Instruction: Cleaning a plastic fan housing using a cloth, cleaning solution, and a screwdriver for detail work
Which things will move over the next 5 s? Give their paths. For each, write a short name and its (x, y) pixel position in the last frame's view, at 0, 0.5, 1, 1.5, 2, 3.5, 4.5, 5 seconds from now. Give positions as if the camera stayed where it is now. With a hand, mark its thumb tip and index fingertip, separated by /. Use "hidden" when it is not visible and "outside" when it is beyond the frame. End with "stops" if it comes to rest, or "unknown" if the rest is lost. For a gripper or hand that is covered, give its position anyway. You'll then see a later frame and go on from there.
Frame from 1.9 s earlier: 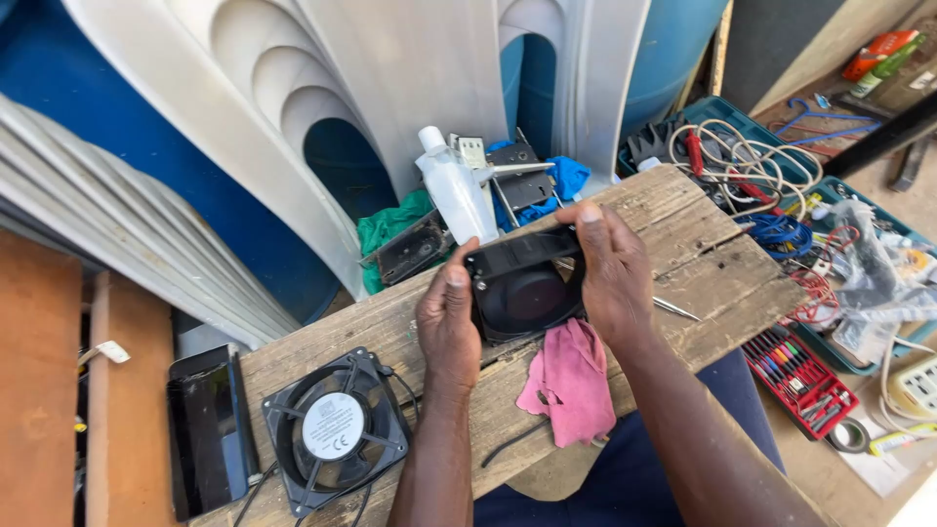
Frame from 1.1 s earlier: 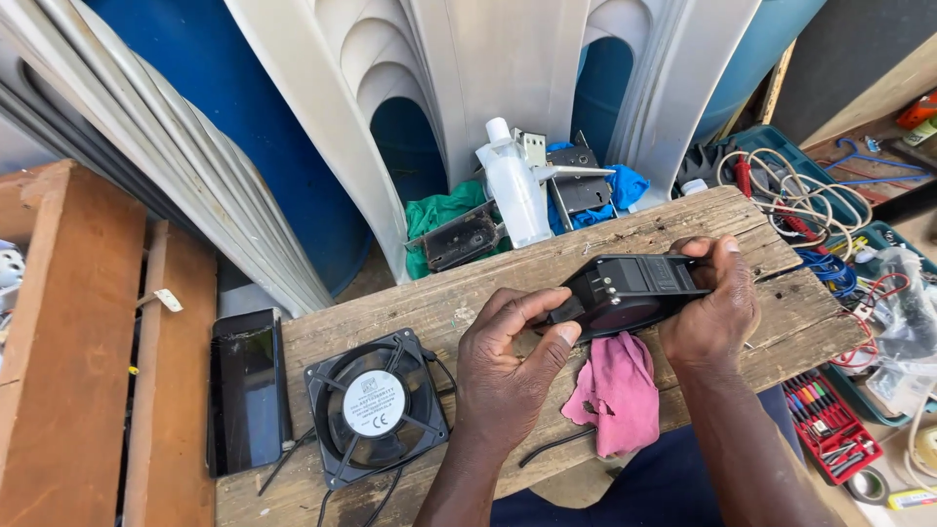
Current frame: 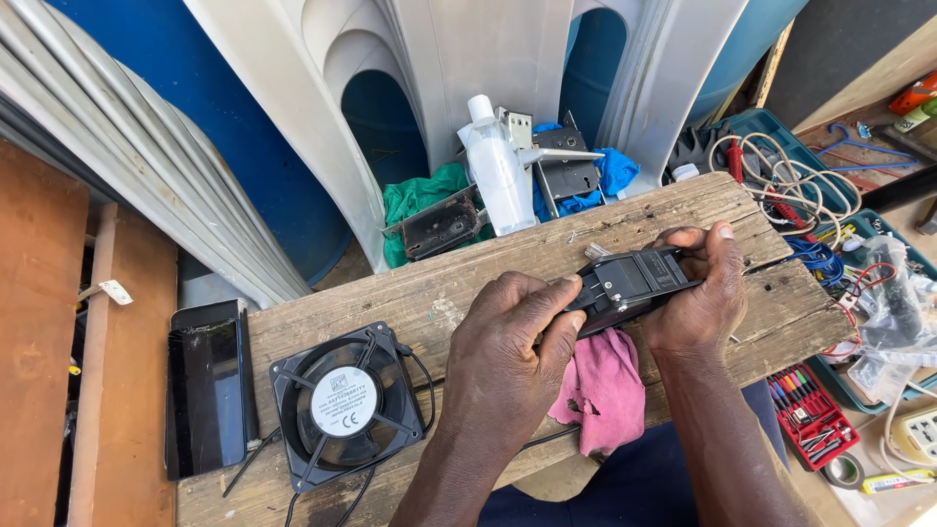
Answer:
black square cooling fan: (627, 290) (623, 288) (600, 288) (598, 288) (591, 292) (546, 277) (543, 238) (526, 264)
left hand: (575, 315)/(575, 277) (568, 312)/(569, 283) (540, 299)/(540, 280) (534, 303)/(527, 283) (534, 308)/(531, 286) (487, 272)/(470, 238) (489, 227)/(460, 205) (469, 259)/(451, 242)
right hand: (722, 229)/(676, 243) (718, 232)/(673, 241) (660, 239)/(628, 248) (664, 240)/(629, 243) (660, 249)/(629, 253) (582, 382)/(602, 330) (609, 245)/(608, 234) (600, 343)/(616, 319)

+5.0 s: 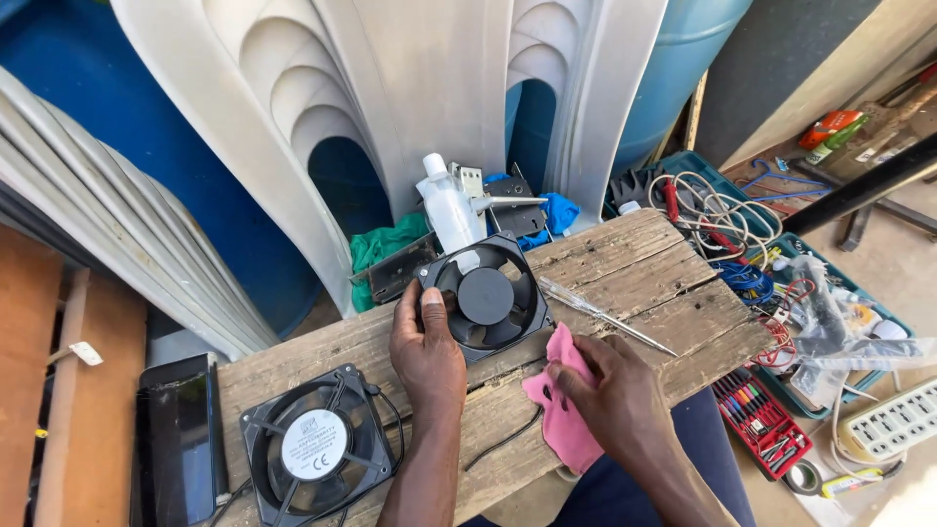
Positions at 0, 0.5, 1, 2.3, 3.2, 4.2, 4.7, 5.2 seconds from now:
black square cooling fan: (483, 297) (489, 309) (492, 302) (497, 310) (495, 309) (503, 303) stops
pink cloth: (567, 403) (562, 391) (575, 400) (651, 431) (478, 391) (536, 414) (519, 397) (519, 390)
left hand: (431, 296)/(415, 282) (454, 313)/(410, 283) (549, 348)/(547, 345) (481, 364)/(470, 331) (455, 375)/(468, 351) (505, 355)/(499, 344) (495, 361)/(497, 350) (494, 361)/(497, 346)
right hand: (554, 364)/(569, 342) (556, 340)/(552, 330) (555, 357)/(558, 360) (653, 378)/(644, 380) (474, 407)/(478, 417) (539, 372)/(533, 352) (502, 364)/(508, 365) (506, 380)/(501, 383)

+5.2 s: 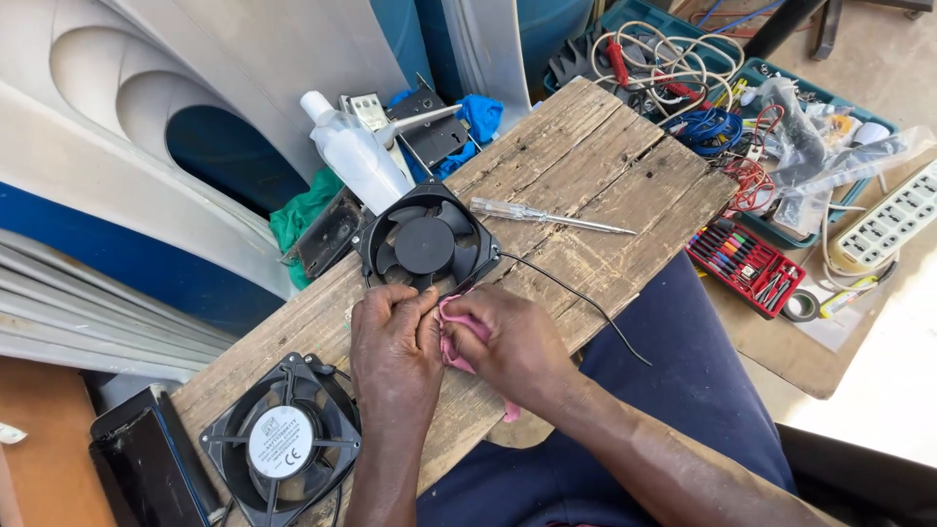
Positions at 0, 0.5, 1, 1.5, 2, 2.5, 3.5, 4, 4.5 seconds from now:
black square cooling fan: (426, 246) (423, 249) (434, 241) (420, 238) (435, 272) (428, 275) (531, 165) (584, 118) (585, 120)
pink cloth: (463, 334) (480, 438) (554, 326) (500, 436) (617, 312) (542, 288) (642, 218) (674, 157) (704, 155)
left hand: (435, 309)/(434, 292) (408, 336)/(431, 292) (424, 307)/(419, 270) (381, 285)/(383, 250) (434, 351)/(434, 321) (378, 320)/(372, 309) (495, 225)/(491, 242) (540, 174)/(556, 147) (526, 196)/(514, 133)
right hand: (451, 326)/(446, 331) (480, 414)/(468, 409) (549, 284)/(541, 269) (490, 399)/(466, 378) (639, 269)/(622, 246) (536, 272)/(533, 236) (606, 153)/(607, 164) (650, 103)/(645, 120) (661, 120)/(654, 111)

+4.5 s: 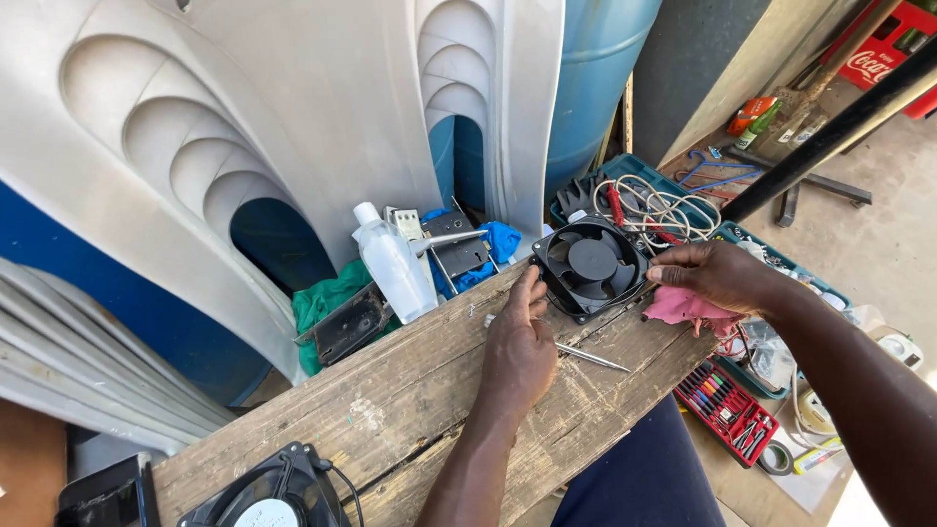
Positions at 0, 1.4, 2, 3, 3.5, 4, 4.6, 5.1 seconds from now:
pink cloth: (687, 309) (481, 305) (470, 349) (502, 320) (521, 327) (432, 497) (610, 498) (613, 431)
clear-handled screwdriver: (571, 351) (290, 460) (239, 490) (336, 443) (384, 427) (379, 422) (527, 342) (563, 337)
left hand: (536, 321)/(532, 267) (305, 513)/(311, 472) outside/(260, 489) (335, 512)/(337, 474) (402, 487)/(377, 441) (388, 489)/(377, 448) (553, 361)/(523, 343) (565, 394)/(583, 378)
right hand: (653, 275)/(646, 264) (472, 328)/(477, 283) (480, 329)/(468, 337) (534, 327)/(504, 325) (538, 342)/(525, 332) (454, 518)/(428, 516) (645, 489)/(616, 486) (637, 421)/(585, 404)

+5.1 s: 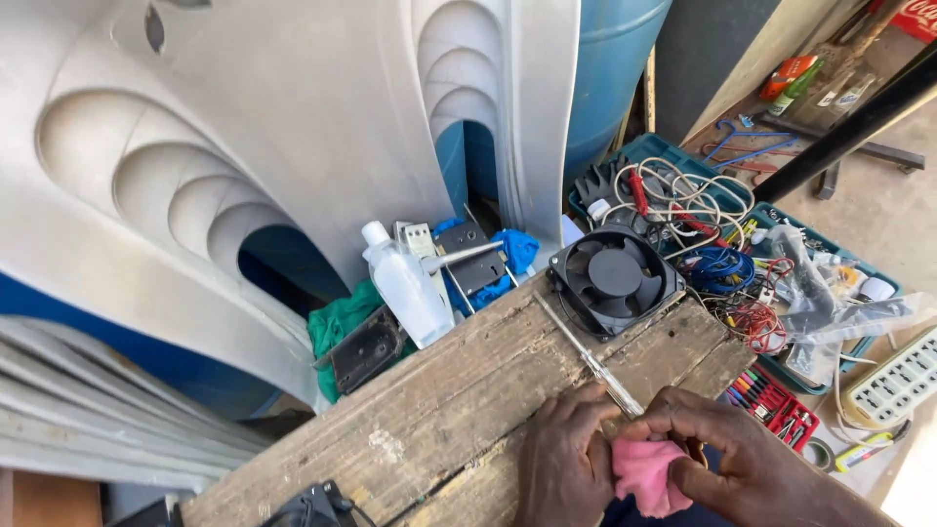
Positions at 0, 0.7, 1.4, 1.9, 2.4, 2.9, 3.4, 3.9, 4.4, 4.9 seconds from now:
black square cooling fan with white label: (307, 514) (307, 514) (307, 514) outside outside (459, 447) (454, 451) (427, 467) (461, 447) (456, 443)
pink cloth: (650, 473) (564, 490) outside (518, 451) outside (575, 436) (504, 432) (429, 447) (505, 427) (465, 428)
left hand: (597, 429)/(615, 411) (560, 498)/(551, 480) (328, 515)/(321, 480) outside outside (535, 510)/(533, 492) (491, 526)/(379, 417) (472, 520)/(391, 420) (449, 486)/(429, 438) (475, 480)/(433, 434)
right hand: (677, 461)/(619, 443) (583, 468)/(551, 457) outside (508, 439)/(495, 430) (443, 507)/(434, 503) (591, 408)/(587, 375) (513, 453)/(495, 384) (433, 447)/(421, 413) (511, 411)/(491, 393) (474, 452)/(447, 438)

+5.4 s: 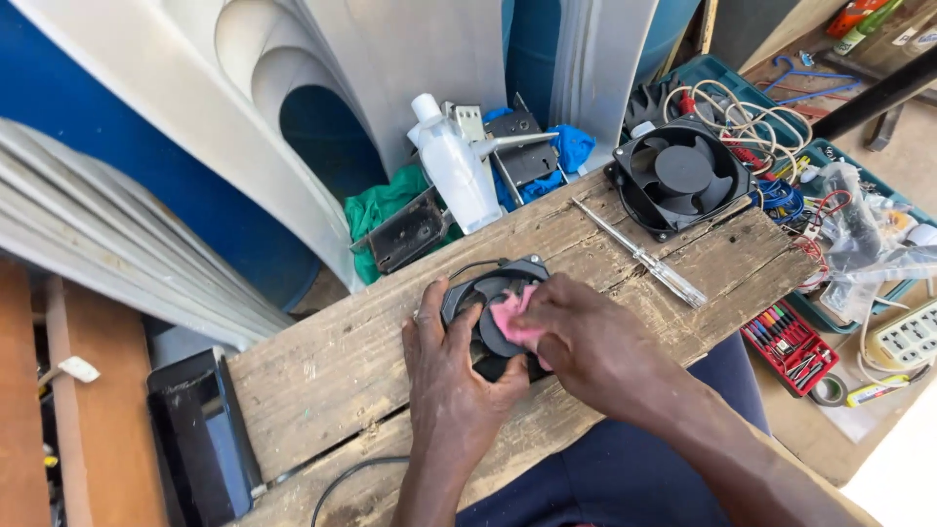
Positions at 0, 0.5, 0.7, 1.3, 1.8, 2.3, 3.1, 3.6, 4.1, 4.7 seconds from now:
black square cooling fan with white label: (499, 324) (515, 326) stops
pink cloth: (517, 318) (609, 298) (584, 294) (586, 303) (521, 281) (558, 351) (569, 342) (571, 324) (527, 345) (511, 365)
clear plastic bottle with white cap: (455, 167) (455, 167) (455, 167) (455, 167) (455, 167) (455, 167) (455, 167) (455, 167) (449, 157) (552, 290)
left hand: (518, 362)/(481, 309) (505, 363)/(488, 301) (498, 361)/(492, 297) (543, 356)/(505, 292) (546, 353)/(502, 290) (547, 349)/(508, 295) (543, 365)/(517, 298) (567, 349)/(545, 325) (502, 347)/(482, 365) (493, 305)/(458, 254)
right hand: (533, 336)/(511, 328) (617, 263)/(596, 255) (591, 265)/(577, 260) (574, 260)/(598, 282) (534, 287)/(519, 281) (536, 311)/(577, 321) (583, 332)/(578, 351) (603, 342)/(561, 315) (442, 210)/(489, 180) (598, 314)/(583, 273)

